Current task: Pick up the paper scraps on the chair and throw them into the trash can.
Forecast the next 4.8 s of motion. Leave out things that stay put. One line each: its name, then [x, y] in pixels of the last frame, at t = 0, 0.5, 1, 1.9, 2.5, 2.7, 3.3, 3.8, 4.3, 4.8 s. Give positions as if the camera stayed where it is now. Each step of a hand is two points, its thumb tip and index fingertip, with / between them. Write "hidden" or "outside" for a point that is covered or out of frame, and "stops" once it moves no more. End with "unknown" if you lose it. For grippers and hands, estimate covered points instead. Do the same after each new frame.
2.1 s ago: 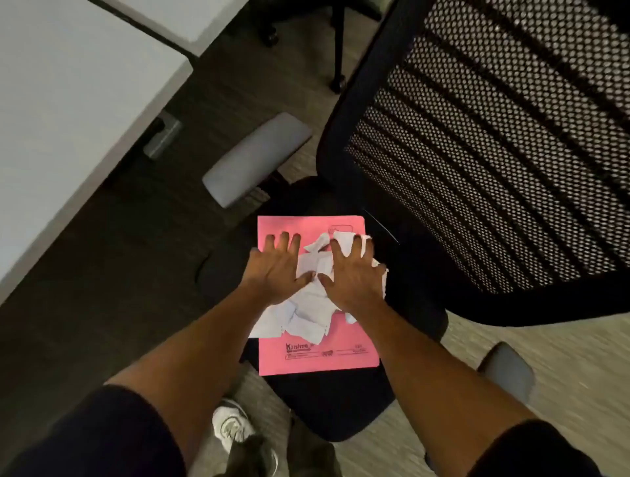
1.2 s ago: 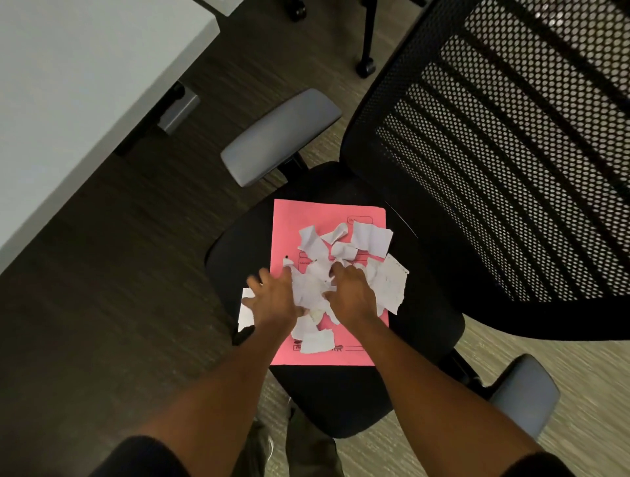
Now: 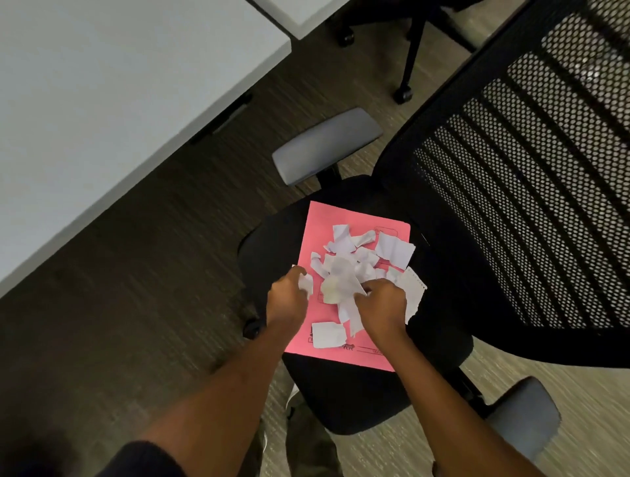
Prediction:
first bunch of white paper scraps: [343, 287] [316, 283] [128, 347] outside outside outside stops
left hand: [305, 286]/[301, 274] [282, 292]/[279, 278] [61, 397]/[51, 382] outside outside outside [78, 374]/[58, 342] [327, 338]/[309, 275] [332, 307]/[324, 268] [331, 287]/[331, 277]
right hand: [359, 291]/[360, 290] [323, 292]/[322, 301] [90, 385]/[90, 396] outside outside outside [59, 369]/[75, 328] [323, 307]/[361, 277] [329, 295]/[350, 272] [335, 291]/[344, 281]

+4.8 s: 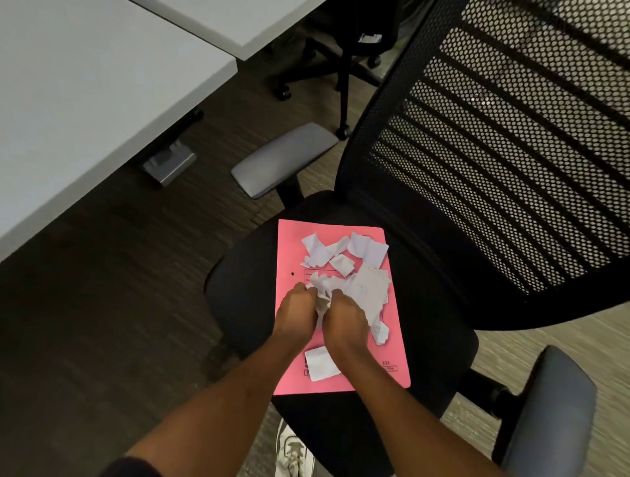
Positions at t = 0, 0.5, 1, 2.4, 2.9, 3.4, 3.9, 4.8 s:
second bunch of white paper scraps: [321, 295] [281, 296] outside outside outside stops
left hand: [319, 304]/[316, 294] [265, 314]/[268, 305] outside outside outside [97, 397]/[86, 372] [301, 314]/[291, 283] [345, 302]/[347, 293]
right hand: [324, 307]/[331, 295] [279, 315]/[280, 304] outside outside outside [115, 385]/[132, 349] [303, 302]/[322, 280] [360, 307]/[363, 289]

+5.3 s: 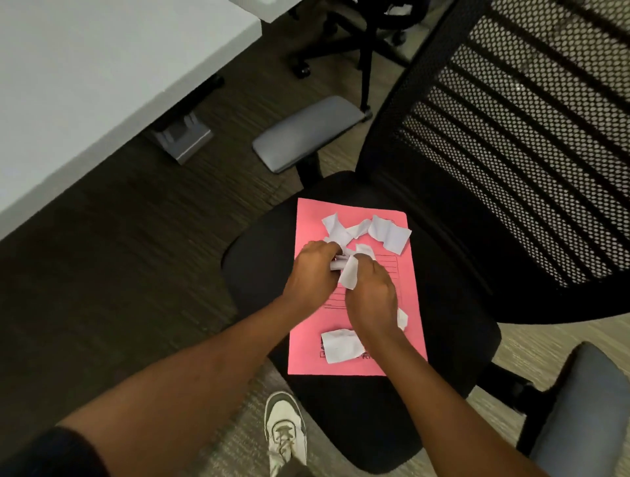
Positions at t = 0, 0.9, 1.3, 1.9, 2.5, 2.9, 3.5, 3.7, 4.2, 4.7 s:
third bunch of white paper scraps: [349, 268] outside outside outside outside outside stops
fourth bunch of white paper scraps: [364, 231] [364, 231] [364, 231] [364, 231] [364, 231] [364, 231] [364, 231] [364, 231] [361, 234] [361, 247]
left hand: [336, 266]/[337, 261] outside outside outside outside outside [91, 397]/[71, 343] [218, 331]/[205, 287] [353, 270]/[339, 212] [355, 262]/[354, 235]
right hand: [345, 280]/[352, 262] outside outside outside outside outside [85, 371]/[100, 312] [216, 306]/[234, 261] [346, 263]/[375, 220] [354, 262]/[360, 233]

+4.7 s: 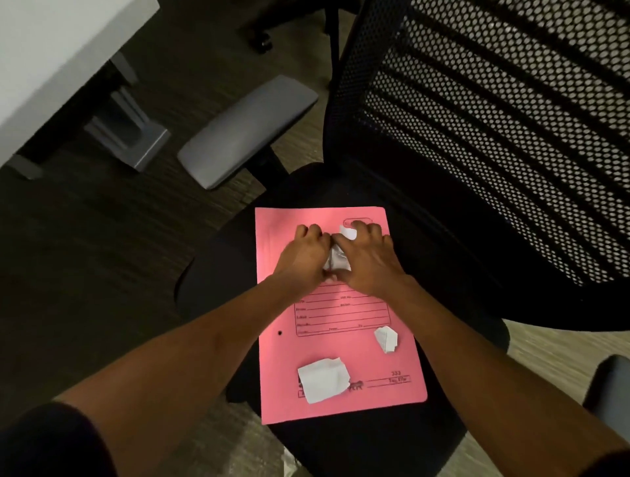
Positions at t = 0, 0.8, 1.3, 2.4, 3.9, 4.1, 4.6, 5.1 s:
fourth bunch of white paper scraps: [340, 253] [385, 330] [373, 339] [314, 312] outside outside outside outside
squarish white paper scrap: [324, 380] [339, 368] [336, 379] hidden hidden hidden hidden hidden
left hand: [331, 275]/[327, 243] [339, 364]/[341, 326] [362, 411]/[338, 356] [302, 339]/[298, 319] outside outside outside outside
right hand: [331, 275]/[335, 238] [377, 340]/[383, 322] [362, 350]/[370, 316] [311, 330]/[317, 303] outside outside outside outside

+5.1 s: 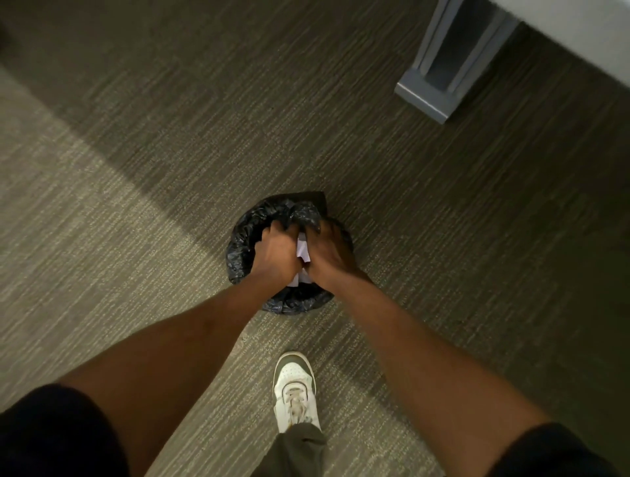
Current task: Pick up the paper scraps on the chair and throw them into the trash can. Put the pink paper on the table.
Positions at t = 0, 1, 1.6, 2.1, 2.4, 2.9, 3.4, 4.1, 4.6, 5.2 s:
left hand: [303, 259]/[299, 231] outside outside outside outside unknown
right hand: [302, 267]/[307, 225] outside outside outside outside unknown

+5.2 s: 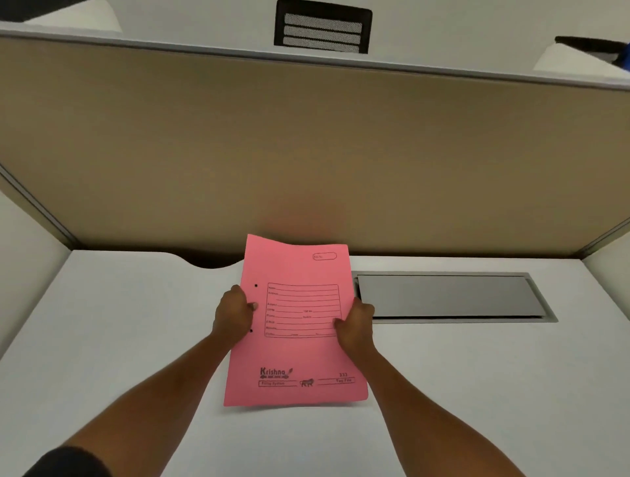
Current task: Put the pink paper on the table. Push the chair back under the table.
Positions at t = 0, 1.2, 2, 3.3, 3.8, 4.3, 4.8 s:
left hand: [254, 300]/[247, 299] [277, 303]/[262, 265] outside unknown
right hand: [339, 320]/[345, 308] [331, 314]/[358, 276] unknown

